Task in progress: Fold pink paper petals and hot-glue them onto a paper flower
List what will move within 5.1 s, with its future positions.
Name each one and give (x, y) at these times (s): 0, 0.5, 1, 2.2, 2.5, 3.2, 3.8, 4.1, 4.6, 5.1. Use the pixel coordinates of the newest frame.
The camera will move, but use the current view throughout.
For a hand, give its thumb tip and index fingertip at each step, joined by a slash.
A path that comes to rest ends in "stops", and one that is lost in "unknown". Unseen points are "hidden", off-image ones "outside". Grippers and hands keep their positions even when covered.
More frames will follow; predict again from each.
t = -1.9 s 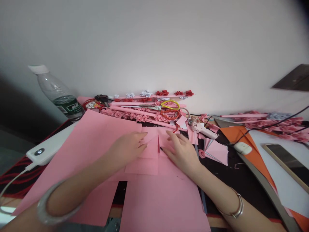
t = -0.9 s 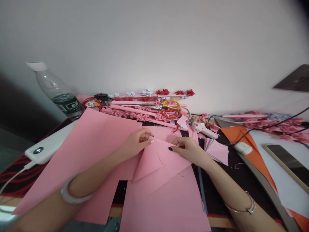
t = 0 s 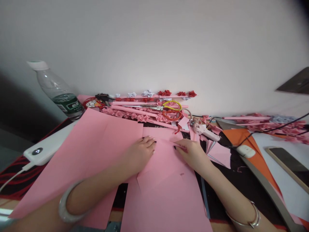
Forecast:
left hand: (154, 150)/(157, 145) (153, 150)/(155, 143) (154, 150)/(156, 140) (154, 148)/(155, 138) (153, 148)/(155, 138) (153, 149)/(159, 140) stops
right hand: (179, 147)/(172, 147) (181, 156)/(167, 145) (182, 162)/(165, 147) (182, 163)/(165, 149) (176, 162)/(164, 152) (173, 163)/(163, 154) (172, 163)/(163, 154) (172, 163)/(162, 154) (172, 164)/(162, 154) (167, 167)/(162, 155)

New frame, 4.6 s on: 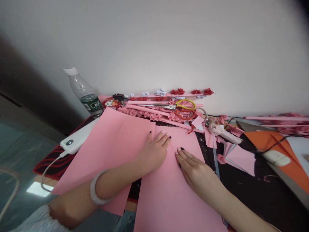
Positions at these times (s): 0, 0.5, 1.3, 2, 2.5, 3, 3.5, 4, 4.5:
right hand: (185, 164)/(175, 153) (180, 167)/(174, 154) (180, 167)/(174, 155) (177, 166)/(176, 149) (174, 163)/(175, 144) (196, 170)/(195, 168) (181, 149)/(188, 156) (185, 152)/(188, 154) (181, 151)/(179, 138)

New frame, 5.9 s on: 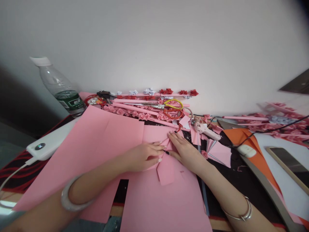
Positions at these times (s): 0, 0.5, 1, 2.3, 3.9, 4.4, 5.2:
left hand: (162, 160)/(171, 157) (161, 161)/(170, 147) (159, 162)/(170, 142) (160, 142)/(155, 138) (157, 145)/(156, 144) (158, 147)/(162, 150) (163, 156)/(168, 141)
right hand: (169, 150)/(168, 134) (169, 150)/(170, 131) (170, 150)/(171, 136) (168, 153)/(166, 139) (168, 154)/(165, 139) (168, 154)/(169, 137) (168, 154)/(164, 136)

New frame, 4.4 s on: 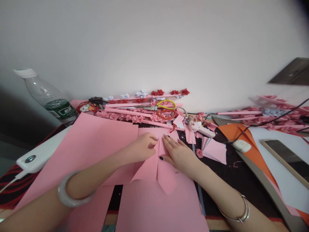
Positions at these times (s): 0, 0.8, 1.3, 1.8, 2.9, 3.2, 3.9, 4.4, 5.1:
left hand: (151, 150)/(155, 152) (157, 158)/(161, 143) (156, 160)/(162, 150) (154, 164)/(162, 153) (151, 163)/(159, 152) (151, 163)/(159, 153) (150, 164)/(159, 153) (150, 164)/(159, 153) (144, 185)/(151, 171)
right hand: (163, 155)/(163, 138) (162, 155)/(157, 137) (162, 155)/(156, 137) (161, 155)/(158, 135) (158, 156)/(158, 138) (160, 155)/(158, 138) unknown

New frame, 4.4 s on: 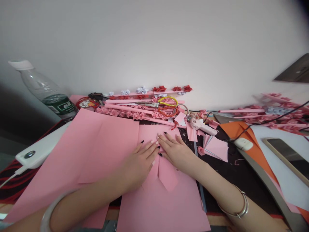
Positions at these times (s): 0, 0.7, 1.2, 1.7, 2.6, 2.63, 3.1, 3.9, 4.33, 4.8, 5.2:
small pink origami paper: (161, 165) (160, 165) (159, 165) (159, 166) (170, 176) (171, 176) (176, 182) (184, 184) (179, 176) (176, 154) (169, 157)
left hand: (151, 161)/(160, 151) (145, 181)/(152, 167) (147, 164)/(147, 170) (151, 157)/(156, 152) (157, 148)/(150, 151) (158, 148)/(150, 152) (156, 145)/(148, 155) (156, 154)/(149, 167) (154, 154)/(145, 161) (157, 156)/(162, 149) (159, 167)/(165, 153)
right hand: (162, 151)/(157, 139) (161, 151)/(157, 138) (164, 153)/(172, 150) (165, 150)/(168, 154) (158, 168)/(172, 160) (159, 169)/(172, 160) (163, 174)/(175, 162) (168, 181)/(179, 170) (168, 171)/(180, 164) (175, 141)/(172, 134) (168, 150)/(162, 137)

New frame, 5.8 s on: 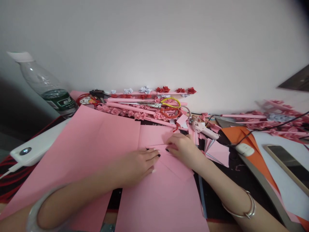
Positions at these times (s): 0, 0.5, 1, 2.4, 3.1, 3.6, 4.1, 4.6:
small pink origami paper: (173, 160) (167, 160) (166, 159) (168, 163) (166, 166) (165, 167) stops
left hand: (155, 169)/(160, 159) (152, 170)/(159, 157) (149, 169)/(152, 153) (149, 169)/(152, 152) (149, 168)/(152, 152) (149, 168)/(150, 151) (148, 166)/(151, 152) (152, 165)/(156, 153)
right hand: (170, 146)/(168, 147) (170, 151)/(164, 147) (168, 149)/(163, 146) (161, 146)/(160, 148) (166, 153)/(158, 148) (165, 157)/(157, 149) stops

